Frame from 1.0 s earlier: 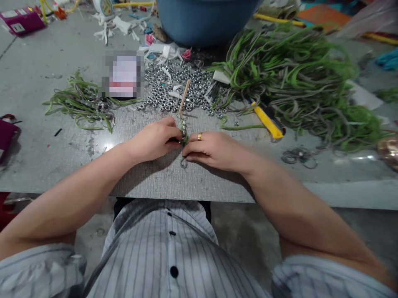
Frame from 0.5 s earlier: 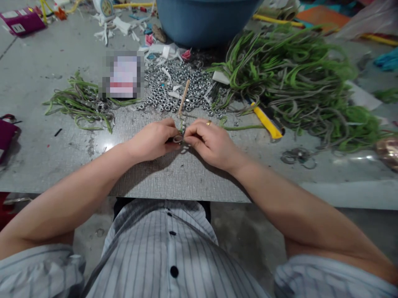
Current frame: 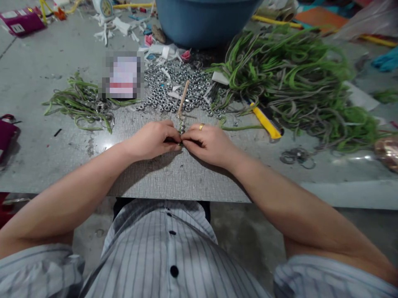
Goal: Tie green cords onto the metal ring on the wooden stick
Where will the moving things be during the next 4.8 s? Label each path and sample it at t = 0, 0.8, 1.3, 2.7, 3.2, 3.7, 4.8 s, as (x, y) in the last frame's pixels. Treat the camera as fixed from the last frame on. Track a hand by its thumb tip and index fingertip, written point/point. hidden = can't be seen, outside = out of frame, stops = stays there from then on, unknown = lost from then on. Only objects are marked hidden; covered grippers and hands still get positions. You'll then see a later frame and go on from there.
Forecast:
left hand: (178, 147)/(179, 146) (172, 142)/(177, 143) (173, 143)/(178, 144) (175, 143)/(177, 143) (176, 146)/(180, 142) (172, 128)/(174, 135) (176, 138)/(180, 139)
right hand: (183, 141)/(177, 145) (183, 142)/(182, 147) (183, 143)/(184, 148) (182, 146)/(184, 136) (182, 156)/(182, 135) (179, 146)/(174, 144) (183, 125)/(189, 125)

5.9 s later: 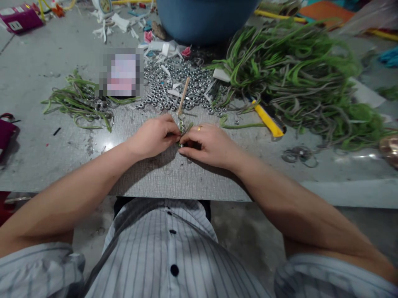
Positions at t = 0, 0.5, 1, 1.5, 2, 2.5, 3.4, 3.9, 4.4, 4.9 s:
left hand: (174, 137)/(178, 142) (175, 140)/(179, 143) (175, 144)/(178, 148) (173, 142)/(178, 145) (175, 143)/(177, 145) (175, 143)/(177, 145) (180, 145)/(179, 134) (183, 144)/(179, 122) (184, 137)/(179, 118) (184, 146)/(172, 117)
right hand: (178, 150)/(179, 148) (179, 151)/(181, 150) (181, 148)/(182, 146) (181, 151)/(181, 154) (181, 156)/(177, 157) (183, 160)/(183, 167) (189, 139)/(179, 132) (185, 143)/(177, 128) (184, 144)/(182, 121) (184, 140)/(194, 114)

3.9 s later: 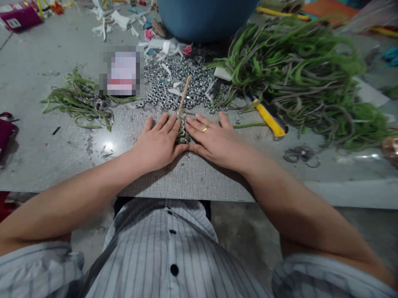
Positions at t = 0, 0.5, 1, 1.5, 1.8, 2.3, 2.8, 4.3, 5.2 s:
left hand: (184, 144)/(179, 121) (184, 137)/(179, 118) (184, 145)/(172, 116) (180, 146)/(164, 118) (172, 131)/(173, 127) (165, 136)/(172, 136) (164, 141)/(178, 134) (168, 148)/(167, 151) (171, 148)/(168, 150)
right hand: (186, 143)/(177, 127) (184, 144)/(182, 120) (185, 140)/(194, 113) (188, 137)/(201, 111) (190, 133)/(182, 128) (187, 136)/(186, 141) (193, 135)/(185, 141) (192, 140)/(182, 140) (193, 156)/(200, 160)

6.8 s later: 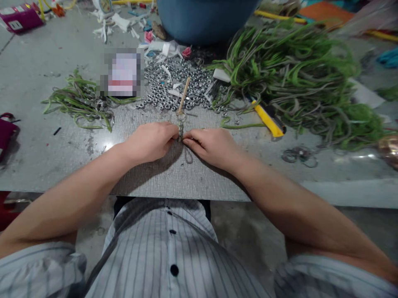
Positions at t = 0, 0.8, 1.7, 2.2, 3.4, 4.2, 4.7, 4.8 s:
green cord keychain with metal ring and beads: (181, 137) (181, 137) (181, 137) (182, 136) (106, 90) hidden hidden hidden
left hand: (166, 137)/(172, 141) (163, 140)/(174, 141) (162, 137)/(173, 141) (173, 141)/(171, 150) (93, 59)/(95, 73) (152, 76)/(145, 41) (153, 108)/(161, 88) (154, 110)/(164, 91)
right hand: (185, 140)/(181, 141) (189, 143)/(178, 141) (191, 143)/(178, 141) (183, 141)/(184, 146) (188, 135)/(180, 133) (221, 103)/(215, 102) (226, 99)/(223, 93) (223, 102)/(222, 94)

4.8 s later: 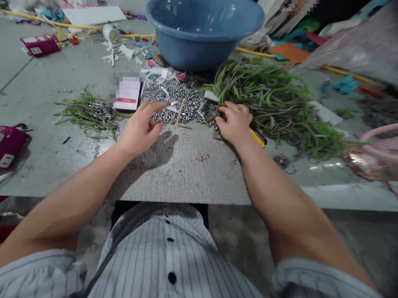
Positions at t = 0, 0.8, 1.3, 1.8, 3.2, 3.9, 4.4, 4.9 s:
green and gray cord: hidden (193, 122) (186, 119) (181, 125) (186, 125) (182, 125) stops
left hand: (157, 123)/(165, 108) (169, 135)/(181, 122) (180, 127)/(187, 121) (167, 129)/(168, 133) (185, 130)/(168, 143) (148, 98)/(153, 105) (158, 110)/(156, 118) (161, 122)/(160, 117)
right hand: (215, 117)/(214, 111) (189, 137)/(181, 140) (183, 128)/(177, 111) (186, 130)/(182, 130) (184, 127)/(188, 129) (283, 88)/(265, 83) (224, 104)/(223, 113) (201, 126)/(200, 130)

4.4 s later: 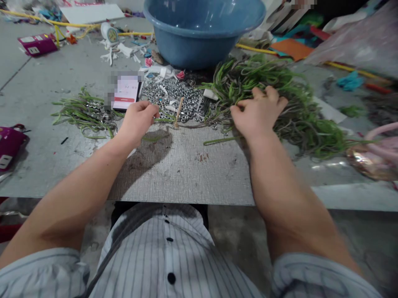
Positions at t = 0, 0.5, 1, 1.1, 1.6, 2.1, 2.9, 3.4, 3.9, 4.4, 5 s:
green and gray cord: (178, 124) (179, 126) (154, 116) (156, 118) (168, 124) (175, 130) stops
left hand: (156, 109)/(154, 117) (159, 121)/(159, 116) (180, 129)/(183, 111) (185, 136)/(188, 119) (129, 79)/(130, 84) (184, 131)/(189, 115) (162, 120)/(152, 126) (179, 144)/(162, 151) (176, 138)/(171, 145) stops
right hand: (224, 102)/(223, 112) (201, 125)/(199, 129) (183, 134)/(180, 139) (182, 134)/(179, 138) (188, 127)/(184, 128) (183, 138)/(181, 140) (226, 102)/(223, 105) (198, 120)/(195, 115) (205, 117)/(200, 119) (213, 110)/(207, 112) (206, 114)/(203, 118)

